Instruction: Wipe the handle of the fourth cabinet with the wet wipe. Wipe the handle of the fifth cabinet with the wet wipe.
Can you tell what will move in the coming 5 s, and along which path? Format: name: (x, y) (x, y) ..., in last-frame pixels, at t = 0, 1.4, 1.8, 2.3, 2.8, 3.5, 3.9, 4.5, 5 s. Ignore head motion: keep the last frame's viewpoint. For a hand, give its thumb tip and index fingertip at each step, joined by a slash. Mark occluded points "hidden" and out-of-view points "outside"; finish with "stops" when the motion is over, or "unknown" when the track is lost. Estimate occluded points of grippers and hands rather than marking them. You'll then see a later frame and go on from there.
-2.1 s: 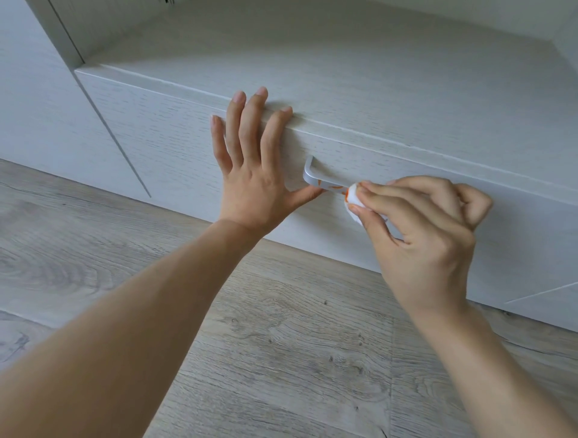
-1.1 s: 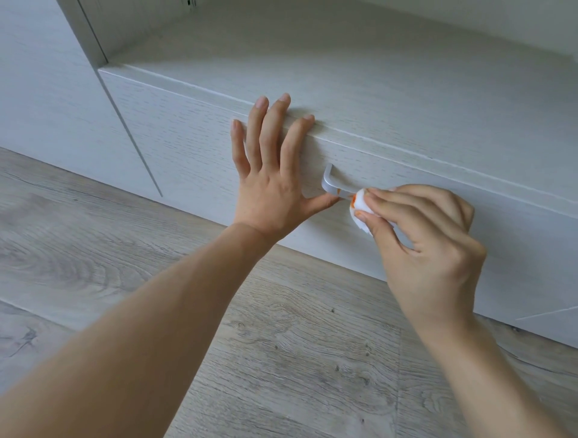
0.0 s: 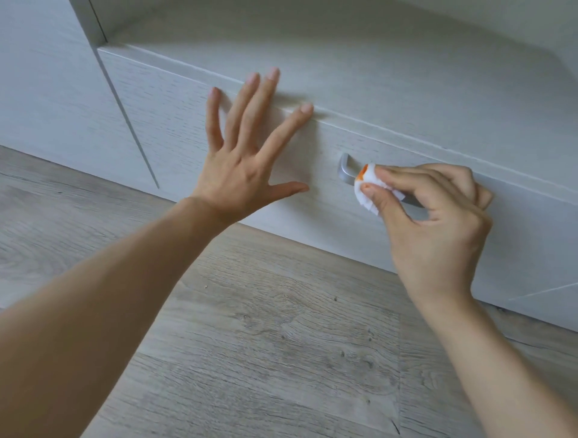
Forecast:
white wet wipe with orange stains: (371, 187) (340, 168) (338, 171) (341, 175) (379, 191) (429, 205) (437, 206) (363, 145) outside
left hand: (306, 179)/(296, 94) (304, 174)/(280, 95) (296, 176)/(278, 95) (289, 176)/(275, 93) (292, 177)/(276, 94) (289, 179)/(273, 95) (289, 179)/(273, 96) (277, 180)/(277, 100) (183, 71)/(193, 25)
right hand: (368, 183)/(373, 174) (343, 155)/(345, 163) (344, 154)/(341, 168) (340, 168)/(340, 166) (380, 187)/(386, 179) (434, 205)/(451, 188) (438, 204)/(456, 191) (360, 142)/(363, 127) outside

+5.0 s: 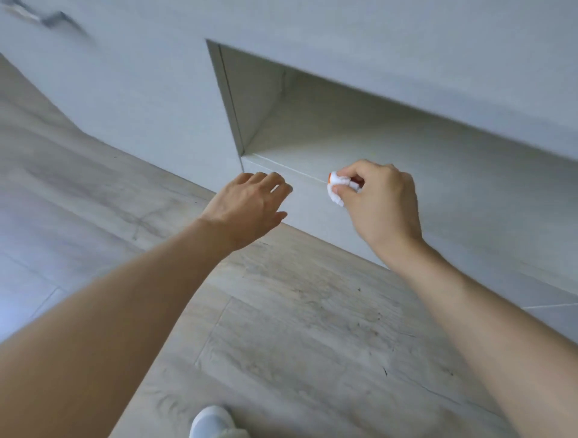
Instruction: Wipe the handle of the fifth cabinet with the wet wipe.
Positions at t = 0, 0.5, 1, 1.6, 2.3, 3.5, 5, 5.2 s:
white wet wipe with orange stains: (340, 187) outside outside outside outside (43, 24) (36, 26) (47, 26)
left hand: (289, 207)/(292, 179) outside outside outside (62, 38)/outside (71, 44)/outside stops
right hand: (338, 181)/(336, 176) outside outside outside outside (47, 21)/(27, 1) (37, 15)/(22, 2) (37, 16)/(45, 1)

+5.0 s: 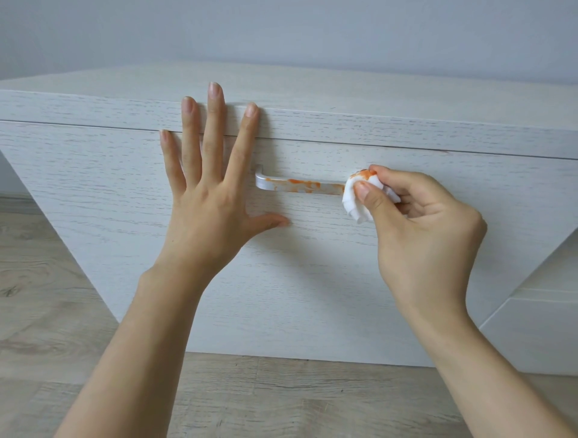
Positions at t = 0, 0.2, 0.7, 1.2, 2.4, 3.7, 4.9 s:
white wet wipe with orange stains: (365, 193) (365, 191) (366, 193) (388, 186) (364, 187) (340, 193) (325, 187)
left hand: (286, 214)/(243, 102) (284, 214)/(242, 102) (284, 215)/(242, 103) (287, 215)/(243, 104) (286, 214)/(243, 105) (286, 217)/(243, 112) (289, 211)/(244, 124)
right hand: (367, 179)/(372, 163) (364, 180)/(368, 161) (361, 190)/(369, 165) (380, 177)/(400, 148) (358, 183)/(365, 176) (331, 190)/(337, 187) (322, 187)/(328, 177)

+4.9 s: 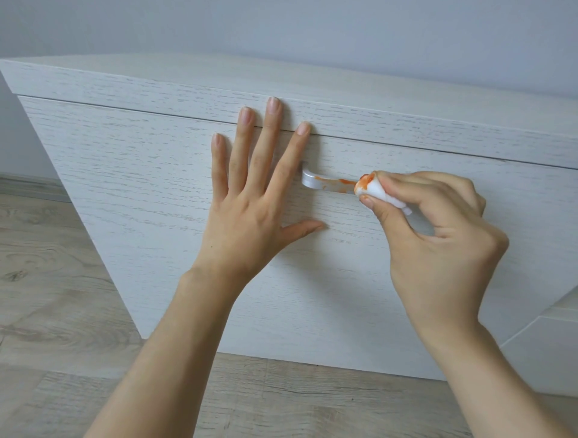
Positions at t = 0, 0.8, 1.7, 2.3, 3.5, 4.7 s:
white wet wipe with orange stains: (377, 191) (384, 191) (380, 186) (345, 188) (322, 183) (357, 179)
left hand: (324, 213)/(291, 119) (321, 214)/(290, 119) (321, 214)/(291, 118) (322, 213)/(282, 116) (317, 217)/(270, 112) (312, 218)/(269, 114)
right hand: (373, 190)/(381, 179) (378, 191)/(392, 177) (376, 183)/(387, 181) (340, 183)/(345, 181) (310, 181)/(315, 179) (353, 174)/(351, 159)

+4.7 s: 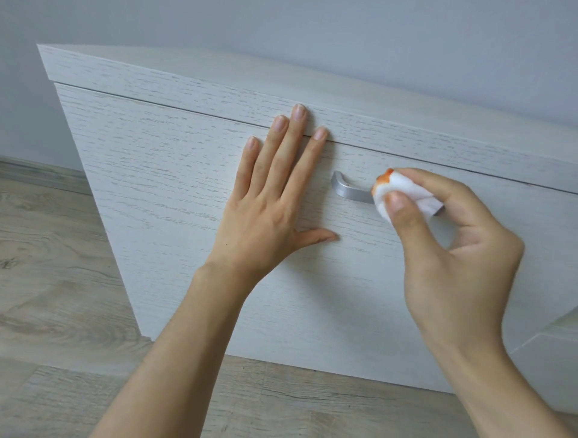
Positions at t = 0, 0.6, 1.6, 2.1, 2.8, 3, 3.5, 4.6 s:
white wet wipe with orange stains: (399, 193) (445, 210) (427, 212) (440, 212) (436, 215) (437, 217) (452, 220) (463, 219)
right hand: (394, 188)/(397, 174) (437, 210)/(438, 207) (436, 212)/(441, 193) (438, 213)/(445, 188) (440, 218)/(443, 191) (430, 218)/(442, 189) (444, 213)/(462, 198) (447, 205)/(465, 208)

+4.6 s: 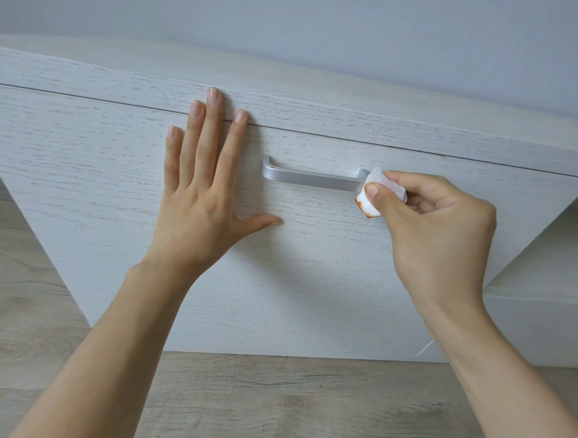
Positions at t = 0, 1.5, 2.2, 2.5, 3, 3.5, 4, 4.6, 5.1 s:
white wet wipe with orange stains: (379, 191) (274, 178) (345, 187) (415, 176) (499, 21) hidden hidden hidden hidden
left hand: (280, 211)/(228, 107) (268, 203)/(219, 107) (260, 221)/(220, 114) (270, 238)/(239, 123) outside unknown
right hand: (368, 180)/(376, 181) (264, 170)/(264, 163) (338, 177)/(337, 168) (406, 163)/(403, 158) outside/(493, 9) unknown

